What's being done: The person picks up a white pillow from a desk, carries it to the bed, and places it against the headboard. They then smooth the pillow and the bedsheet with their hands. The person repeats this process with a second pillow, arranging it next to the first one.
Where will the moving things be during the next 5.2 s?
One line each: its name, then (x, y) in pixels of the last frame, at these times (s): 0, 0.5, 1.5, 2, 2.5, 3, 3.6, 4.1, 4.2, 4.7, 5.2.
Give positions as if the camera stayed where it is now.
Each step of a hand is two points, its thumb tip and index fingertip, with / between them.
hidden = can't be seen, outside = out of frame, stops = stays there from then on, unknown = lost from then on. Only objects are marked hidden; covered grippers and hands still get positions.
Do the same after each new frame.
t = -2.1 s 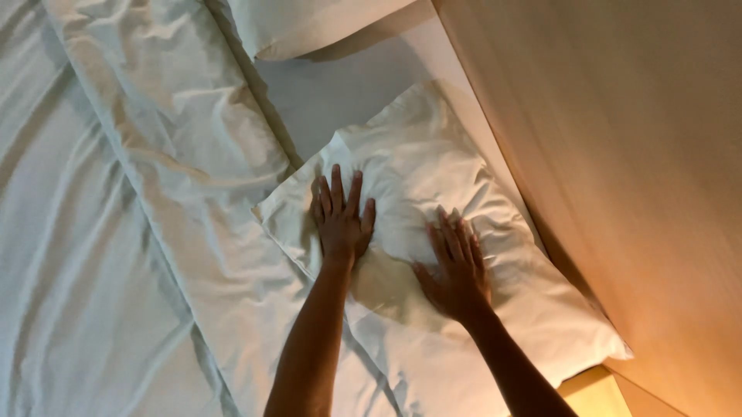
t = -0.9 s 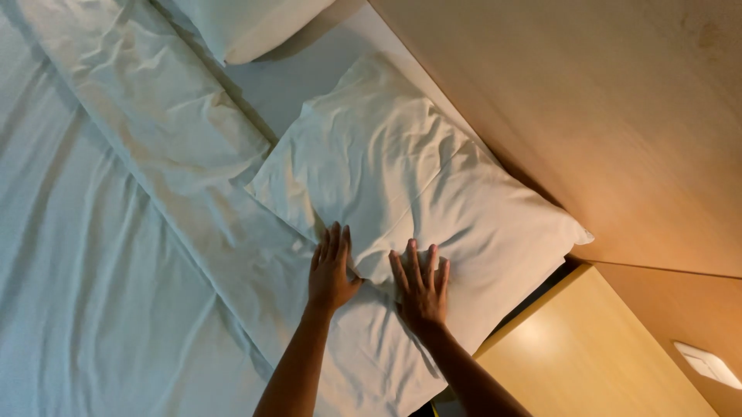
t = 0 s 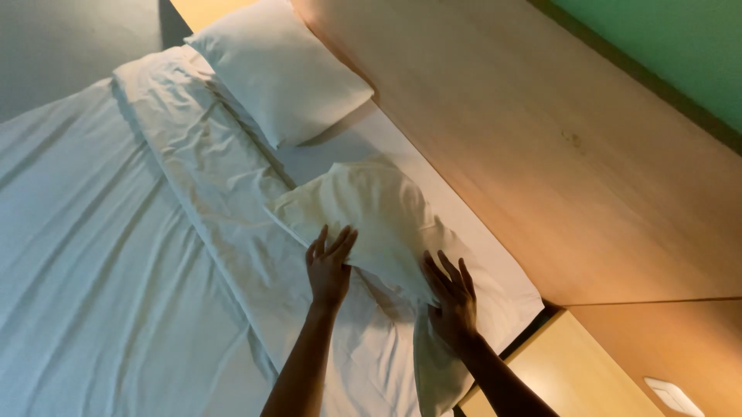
white pillow: (394, 249) (363, 261) (436, 231) (436, 231) (432, 220) (427, 219) (428, 223) (403, 218) (403, 218) (403, 218) (408, 211)
left hand: (342, 259)/(353, 229) (328, 244)/(333, 220) (395, 248)/(385, 222) (394, 253)/(381, 231) (407, 218)/(380, 187) (403, 216)/(380, 190) (388, 203)/(387, 185) (368, 184)/(353, 167) (378, 198)/(363, 176) (435, 274)/(422, 244) (441, 328)/(440, 288)
right hand: (434, 304)/(420, 261) (416, 296)/(411, 258) (460, 255)/(469, 226) (442, 263)/(452, 232) (422, 257)/(443, 221) (421, 245)/(436, 217) (434, 235)/(434, 211) (409, 219)/(417, 200) (409, 228)/(418, 206) (474, 258)/(488, 239) (449, 319)/(453, 272)

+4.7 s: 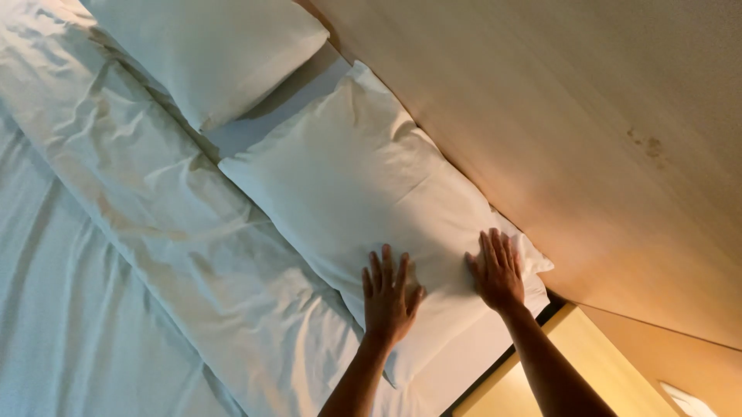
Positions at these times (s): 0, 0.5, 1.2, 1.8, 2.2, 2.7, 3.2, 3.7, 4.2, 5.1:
left hand: (421, 289)/(404, 253) (431, 344)/(428, 302) (440, 356)/(436, 320) (403, 265)/(393, 235) (373, 219)/(356, 193) (337, 180)/(322, 157) (340, 186)/(329, 167) (346, 196)/(332, 177) (348, 196)/(336, 176) (346, 187)/(335, 167)
right hand: (468, 257)/(485, 231) (440, 340)/(444, 285) (466, 340)/(459, 324) (441, 304)/(444, 270) (403, 257)/(409, 220) (359, 199)/(360, 164) (353, 185)/(356, 154) (346, 186)/(344, 152) (362, 136)/(367, 111) (353, 175)/(352, 142)

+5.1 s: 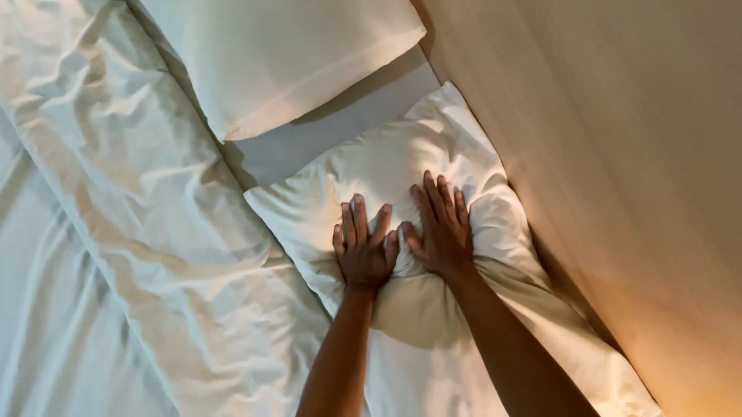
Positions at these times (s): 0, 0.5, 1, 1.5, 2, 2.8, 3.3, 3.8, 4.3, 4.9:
left hand: (394, 234)/(385, 206) (328, 207)/(306, 179) (457, 321)/(443, 281) (460, 364)/(445, 324) outside outside outside (458, 384)/(457, 353) (449, 365)/(447, 332) (453, 376)/(452, 343)
right hand: (408, 226)/(417, 186) (402, 222)/(415, 182) (456, 303)/(460, 264) (474, 379)/(492, 337) (515, 411)/(549, 371) outside outside (466, 409)/(485, 375) (453, 379)/(471, 347) (503, 405)/(520, 373)

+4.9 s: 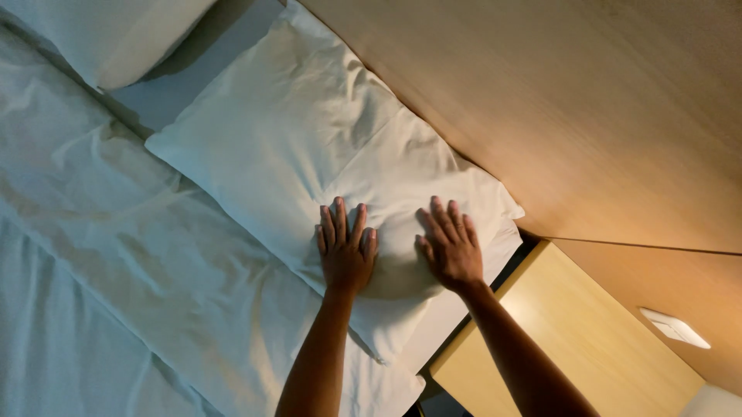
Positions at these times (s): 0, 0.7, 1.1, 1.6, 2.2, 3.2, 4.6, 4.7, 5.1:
left hand: (372, 234)/(361, 205) (402, 293)/(393, 261) (386, 282)/(377, 251) (342, 209)/(323, 178) (347, 174)/(322, 148) (344, 154)/(323, 133) (397, 337)/(400, 298) (389, 343)/(393, 307) (344, 364)/(336, 326)
right hand: (420, 240)/(423, 208) (406, 280)/(414, 244) (400, 270)/(407, 233) (364, 209)/(372, 166) (371, 186)/(387, 148) (381, 159)/(390, 118) (412, 301)/(422, 267) (405, 313)/(421, 276) (401, 350)/(414, 315)

